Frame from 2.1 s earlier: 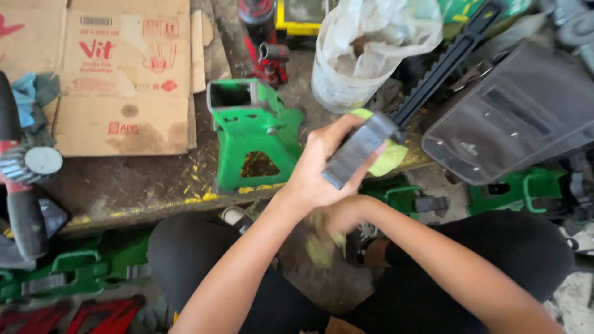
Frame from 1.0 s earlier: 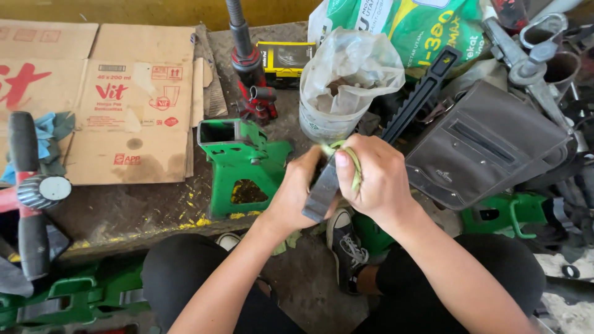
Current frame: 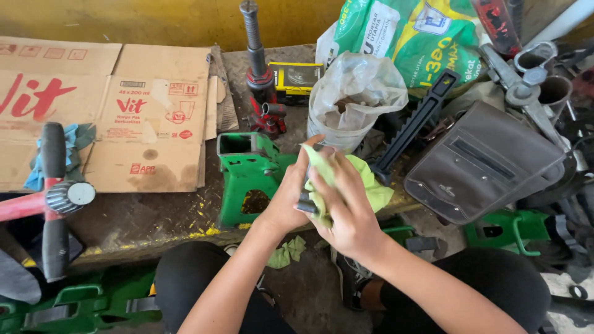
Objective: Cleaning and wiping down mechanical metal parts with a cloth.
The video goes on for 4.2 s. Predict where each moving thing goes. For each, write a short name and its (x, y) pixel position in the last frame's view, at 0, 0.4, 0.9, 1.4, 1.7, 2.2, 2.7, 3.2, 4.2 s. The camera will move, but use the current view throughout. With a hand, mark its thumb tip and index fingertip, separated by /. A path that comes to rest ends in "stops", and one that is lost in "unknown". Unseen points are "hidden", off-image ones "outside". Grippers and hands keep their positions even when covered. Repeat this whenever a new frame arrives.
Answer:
grey metal jack stand ratchet bar: (307, 201) (319, 173) (335, 158) (323, 149) (318, 160) (340, 176) (339, 175) (342, 181) (335, 173)
stained yellow-green wiping cloth: (320, 181) (300, 209) (347, 193) (375, 159) (368, 157) (374, 165) (372, 158) stops
left hand: (338, 190)/(324, 132) (338, 178)/(326, 131) (334, 208)/(326, 146) (343, 167)/(307, 141) (336, 167)/(303, 153) (345, 188)/(327, 168) (345, 186)/(327, 163) (349, 194)/(335, 170) (341, 182)/(330, 159)
right hand: (298, 209)/(313, 170) (306, 225)/(295, 211) (349, 211)/(330, 190) (355, 168)/(364, 136) (371, 149)/(359, 125) (353, 156)/(362, 167) (348, 163)/(367, 157) (346, 166)/(363, 146) (371, 169)/(363, 147)

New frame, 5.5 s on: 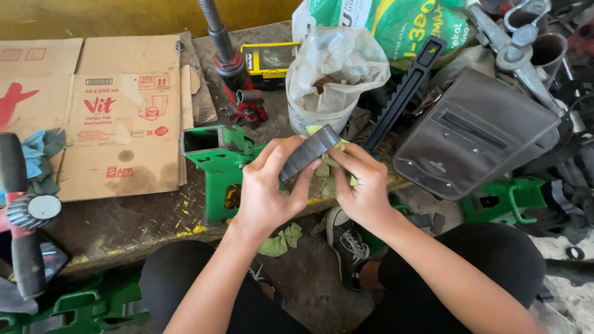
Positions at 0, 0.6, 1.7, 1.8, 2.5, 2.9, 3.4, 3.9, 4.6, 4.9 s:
grey metal jack stand ratchet bar: (309, 153) (302, 147) (279, 195) (276, 202) (254, 213) (251, 211) (275, 226) (249, 209) (251, 209) (269, 223)
stained yellow-green wiping cloth: (329, 160) (318, 165) (315, 170) (314, 171) (313, 170) (297, 172) (293, 163) (292, 162) (293, 163) (298, 162)
left hand: (312, 162)/(301, 139) (308, 156)/(293, 133) (286, 208)/(285, 173) (284, 216)/(284, 180) (258, 227)/(261, 190) (260, 221)/(258, 188) (273, 240)/(281, 198) (258, 219)/(257, 185) (260, 217)/(257, 187) (270, 235)/(276, 197)
right hand: (335, 162)/(326, 149) (324, 165)/(314, 151) (321, 169)/(305, 150) (320, 170)/(306, 151) (315, 168)/(316, 154) (303, 183)/(297, 160) (305, 177)/(289, 161) (302, 180)/(296, 164) (301, 183)/(293, 163) (309, 181)/(301, 166)

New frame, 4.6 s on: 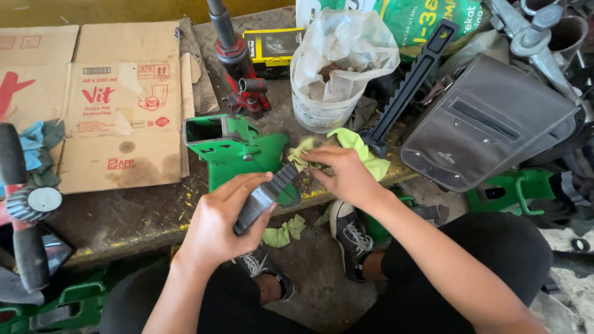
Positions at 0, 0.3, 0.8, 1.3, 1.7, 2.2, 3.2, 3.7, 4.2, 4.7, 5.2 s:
grey metal jack stand ratchet bar: (260, 201) (278, 215) (263, 205) (263, 207) (269, 215) (265, 209) (260, 204) (261, 206) (260, 204) (304, 161) (315, 122)
stained yellow-green wiping cloth: (302, 154) (306, 153) (298, 161) (297, 166) (297, 164) (295, 166) (286, 167) (289, 179) (293, 183) (325, 152) (336, 148)
left hand: (268, 209)/(266, 179) (278, 228)/(286, 189) (270, 212)/(271, 179) (270, 214)/(272, 179) (273, 224)/(279, 186) (274, 214)/(274, 183) (275, 206)/(268, 177) (275, 207)/(273, 164) (279, 206)/(268, 161) (319, 162)/(299, 106) (323, 124)/(311, 85)
right hand: (309, 174)/(301, 154) (317, 172)/(309, 157) (311, 177)/(299, 161) (309, 186)/(299, 169) (306, 181)/(297, 170) (301, 183)/(290, 174) (294, 187)/(281, 164) (293, 196)/(282, 181) (293, 197)/(279, 178) (316, 164)/(315, 145) (329, 155)/(327, 141)

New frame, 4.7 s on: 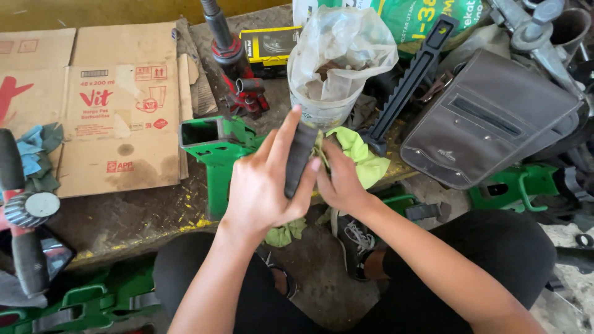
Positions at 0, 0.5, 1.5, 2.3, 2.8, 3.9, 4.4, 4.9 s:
grey metal jack stand ratchet bar: (299, 160) (308, 120) (302, 123) (299, 134) (291, 134) (294, 133) (299, 135) (288, 171)
stained yellow-green wiping cloth: (321, 150) (331, 146) (323, 152) (327, 156) (320, 158) (331, 145) (340, 151) (336, 145)
left hand: (314, 161)/(292, 104) (316, 122)/(303, 82) (306, 129)/(297, 88) (310, 133)/(292, 93) (304, 132)/(288, 97) (313, 127)/(294, 115) (319, 132)/(299, 117) (287, 149)/(283, 140)
right hand: (313, 163)/(311, 144) (325, 153)/(322, 139) (320, 162)/(310, 143) (326, 155)/(323, 143) (316, 166)/(314, 147) (317, 146)/(313, 143) (317, 149)/(315, 143) (329, 156)/(329, 142)

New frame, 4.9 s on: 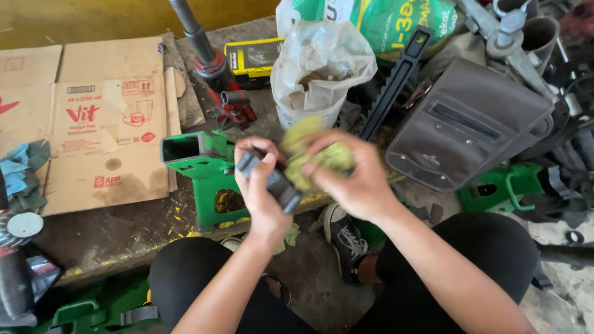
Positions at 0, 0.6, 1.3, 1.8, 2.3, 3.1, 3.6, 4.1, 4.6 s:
grey metal jack stand ratchet bar: (272, 182) (270, 193) (277, 211) (266, 208) (267, 214) (276, 235) (291, 239) (300, 231) (324, 214)
stained yellow-green wiping cloth: (318, 156) (307, 176) (321, 165) (323, 161) (322, 169) (302, 169) (300, 174) (298, 184) (354, 184)
left hand: (270, 160)/(267, 152) (277, 177)/(293, 134) (290, 178)/(306, 164) (277, 180)/(297, 175) (278, 188)/(300, 177) (295, 223)/(314, 205) (303, 217)/(316, 195) (303, 200)/(299, 128) (269, 166)/(337, 130)
right hand: (311, 166)/(311, 153) (291, 187)/(289, 170) (324, 173)/(314, 154) (323, 167)/(319, 155) (323, 179)/(315, 167) (319, 160)/(301, 166) (305, 184)/(296, 179) (316, 190)/(297, 187) (321, 173)/(325, 165)

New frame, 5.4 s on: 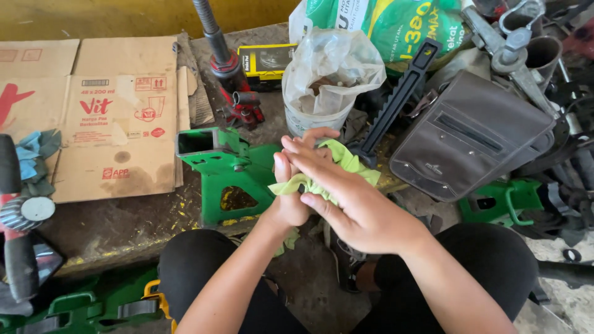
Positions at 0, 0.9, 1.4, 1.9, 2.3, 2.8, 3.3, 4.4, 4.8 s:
grey metal jack stand ratchet bar: hidden (337, 174) (327, 178) (315, 168) (333, 182) (320, 166) (333, 171) (334, 174) (317, 196)
stained yellow-green wiping cloth: (311, 182) (358, 151) (342, 149) (350, 142) (342, 149) (331, 131) hidden hidden hidden
left hand: (276, 152)/(337, 136) (358, 190)/(335, 130) (359, 192)/(332, 147) (343, 171)/(323, 141) (351, 181)/(338, 166) (328, 153)/(321, 140) (341, 164)/(353, 150) (344, 182)/(341, 162) (339, 189)/(328, 180)
right hand: (305, 197)/(290, 146) (362, 162)/(351, 134) (352, 141)/(361, 152) (350, 161)/(340, 137) (362, 138)/(350, 136) (346, 165)/(339, 159) (336, 158)/(333, 156) (340, 163)/(337, 162) (312, 182)/(323, 169)

